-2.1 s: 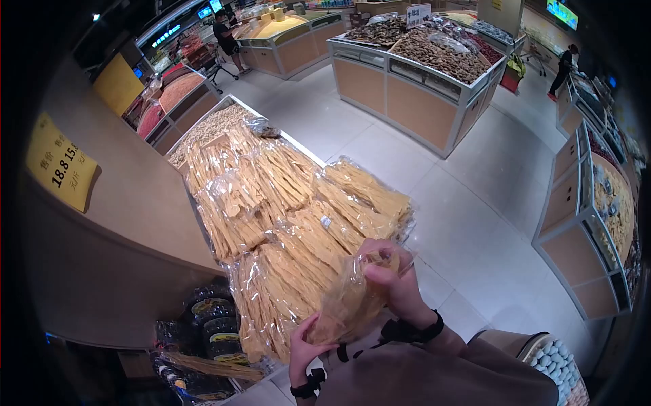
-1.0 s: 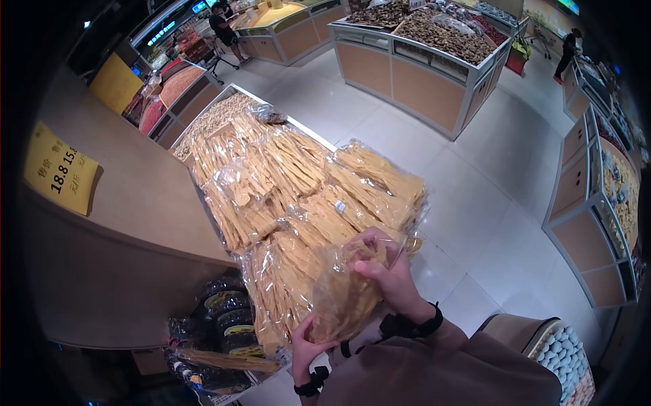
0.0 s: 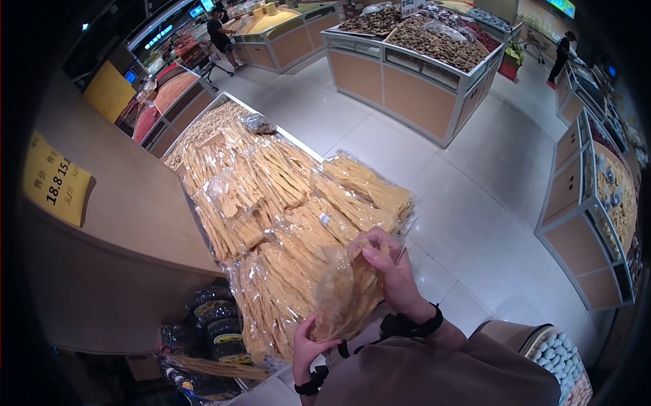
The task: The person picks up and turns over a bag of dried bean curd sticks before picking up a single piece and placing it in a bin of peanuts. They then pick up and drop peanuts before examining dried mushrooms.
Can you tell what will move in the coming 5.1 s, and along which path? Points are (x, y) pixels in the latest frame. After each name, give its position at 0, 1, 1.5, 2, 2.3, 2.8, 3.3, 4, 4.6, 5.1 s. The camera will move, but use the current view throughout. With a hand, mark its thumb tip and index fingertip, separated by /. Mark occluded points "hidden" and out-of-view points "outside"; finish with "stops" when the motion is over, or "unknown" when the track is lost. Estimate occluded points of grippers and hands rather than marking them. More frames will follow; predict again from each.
large clear bag of dried bean curd sticks: (350, 286) (267, 280) (268, 293) (285, 264) (317, 271) (333, 255) (273, 280) (298, 288) (320, 292) (325, 286)
left hand: (342, 342)/(322, 314) (295, 366)/(276, 335) (270, 350)/(282, 331) (309, 364)/(286, 327) (305, 371)/(296, 327) (246, 351)/(287, 320) (242, 361)/(207, 337) (257, 345)/(233, 327) (300, 354)/(300, 340) (297, 343)/(264, 319)
right hand: (364, 248)/(354, 251) (285, 355)/(269, 310) (270, 346)/(260, 301) (291, 316)/(293, 265) (313, 276)/(311, 241) (351, 263)/(351, 221) (323, 287)/(307, 244) (315, 268)/(314, 251) (329, 258)/(310, 261) (333, 307)/(307, 253)

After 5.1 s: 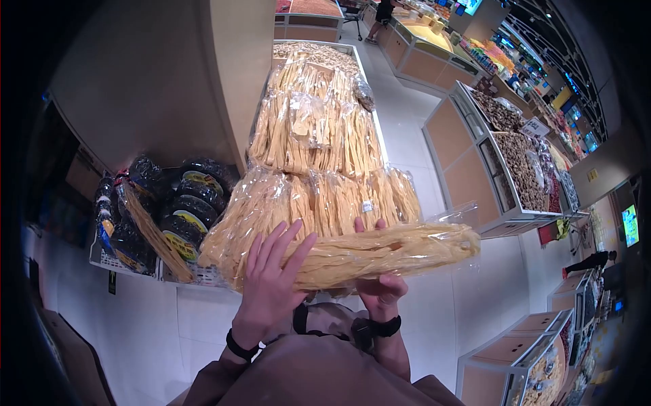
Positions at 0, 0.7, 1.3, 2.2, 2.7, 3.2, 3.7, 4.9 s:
large clear bag of dried bean curd sticks: (364, 256) (330, 245) (332, 241) (302, 234) stops
small wrapped bundle of bean curd sticks with white label: (367, 208) (367, 208) (367, 208) (367, 208) (367, 208) (367, 208) (367, 208) (396, 258)
left hand: (307, 284)/(312, 239) (257, 261)/(256, 222) (258, 250)/(252, 229) (304, 282)/(291, 267) (293, 276)/(282, 254) (270, 262)/(273, 256) (278, 280)/(284, 253) (416, 286)/(404, 267)
right hand: (384, 277)/(386, 221) (405, 250)/(391, 235) (405, 246)/(388, 234) (302, 274)/(312, 245) (310, 263)/(316, 242) (350, 261)/(357, 254) (365, 260)/(386, 252) (421, 319)/(427, 299)

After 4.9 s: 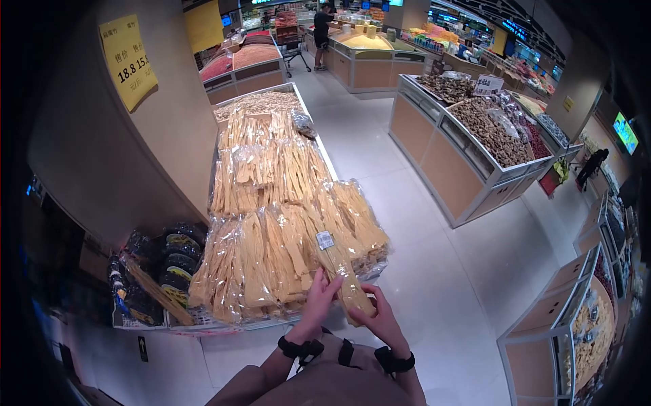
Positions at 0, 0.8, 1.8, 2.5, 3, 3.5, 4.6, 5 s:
small wrapped bundle of bean curd sticks with white label: (335, 260) (418, 262) (441, 206) (468, 184) (446, 163) (414, 133) (389, 102) (384, 100)
left hand: (339, 279)/(333, 265) (418, 281)/(416, 262) (445, 200)/(444, 201) (480, 176)/(477, 177) (460, 159)/(457, 158) (419, 122)/(415, 122) (394, 90)/(391, 93) (388, 90)/(384, 93)
right hand: (353, 309)/(360, 290) (432, 273)/(433, 259) (456, 199)/(452, 195) (489, 181)/(480, 177) (465, 158)/(457, 155) (425, 114)/(419, 115) (399, 87)/(394, 87) (392, 85)/(387, 87)

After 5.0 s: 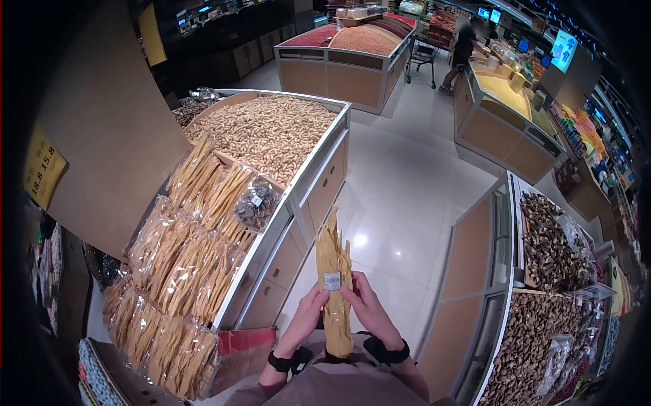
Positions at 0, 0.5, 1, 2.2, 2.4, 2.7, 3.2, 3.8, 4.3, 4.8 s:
small wrapped bundle of bean curd sticks with white label: (334, 284) (349, 226) (340, 150) (359, 92) (370, 89) (380, 83) (391, 64) (370, 55) (349, 50) (338, 46)
left hand: (326, 292)/(332, 281) (343, 231)/(349, 229) (332, 153)/(337, 155) (355, 93)/(356, 99) (366, 87)/(367, 94) (376, 80)/(378, 88) (387, 62)/(389, 67) (368, 54)/(368, 59) (349, 52)/(347, 56) (346, 45)/(338, 49)
right hand: (343, 289)/(345, 277) (357, 229)/(357, 220) (344, 150)/(346, 147) (364, 88)/(362, 89) (375, 86)/(373, 88) (385, 81)/(384, 83) (394, 62)/(393, 64) (373, 52)/(371, 54) (351, 46)/(348, 49) (341, 44)/(337, 46)

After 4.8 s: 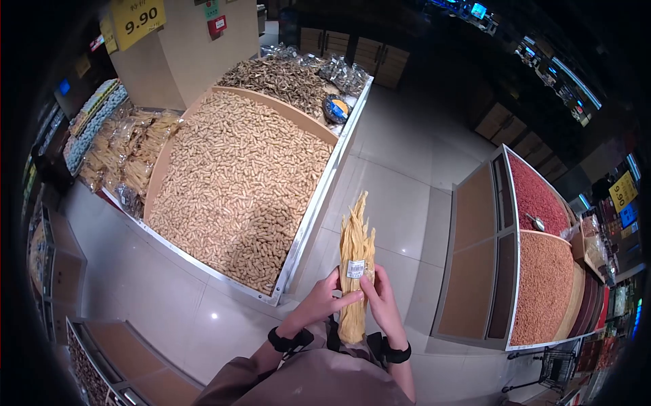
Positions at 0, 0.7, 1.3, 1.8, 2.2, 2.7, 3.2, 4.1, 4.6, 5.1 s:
small wrapped bundle of bean curd sticks with white label: (356, 270) (399, 194) (335, 125) (341, 102) (355, 86) (334, 98) (303, 104) (292, 132) stops
left hand: (360, 293)/(357, 270) (402, 215)/(396, 205) (348, 145)/(340, 135) (359, 113)/(349, 108) (375, 98)/(355, 93) (360, 108)/(342, 104) (327, 108)/(312, 106) (314, 136)/(302, 137) (312, 140)/(300, 142) (275, 187)/(263, 190)
right hand: (364, 277)/(363, 264) (406, 202)/(406, 195) (349, 134)/(346, 130) (357, 107)/(351, 106) (372, 90)/(365, 91) (358, 99)/(348, 97) (332, 111)/(323, 104) (321, 145)/(310, 134) (320, 142)/(313, 134) (309, 162)/(303, 161)

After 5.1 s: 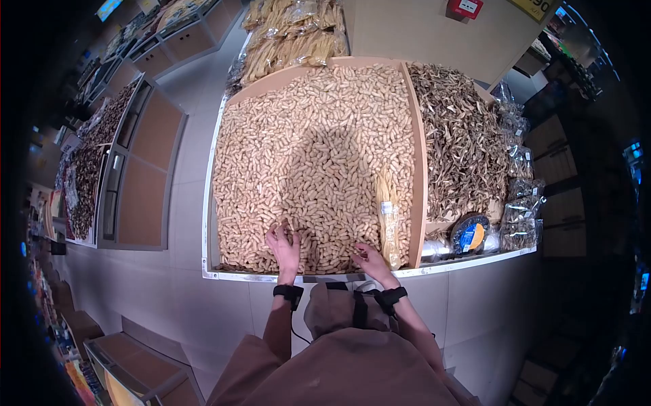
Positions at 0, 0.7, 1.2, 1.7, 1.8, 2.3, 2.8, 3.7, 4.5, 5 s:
handful of peanuts in shells: hidden hidden (302, 246) (300, 224) (297, 220) (297, 213) (303, 216) stops
left hand: (296, 236)/(286, 225) (289, 234)/(284, 231) (286, 223)/(291, 224) (279, 211)/(294, 211) (276, 207)/(291, 206) (273, 201)/(282, 198) (278, 203)/(285, 202) (287, 202)/(296, 198) (292, 204)/(299, 201) (282, 202)/(289, 197)
right hand: (352, 257)/(357, 245) (322, 241)/(332, 231) (314, 221)/(317, 222) (315, 206)/(306, 210) (315, 202)/(302, 208) (325, 194)/(306, 199) (336, 197)/(320, 202) (335, 195)/(321, 200) (329, 194)/(315, 197) (333, 196)/(321, 196)

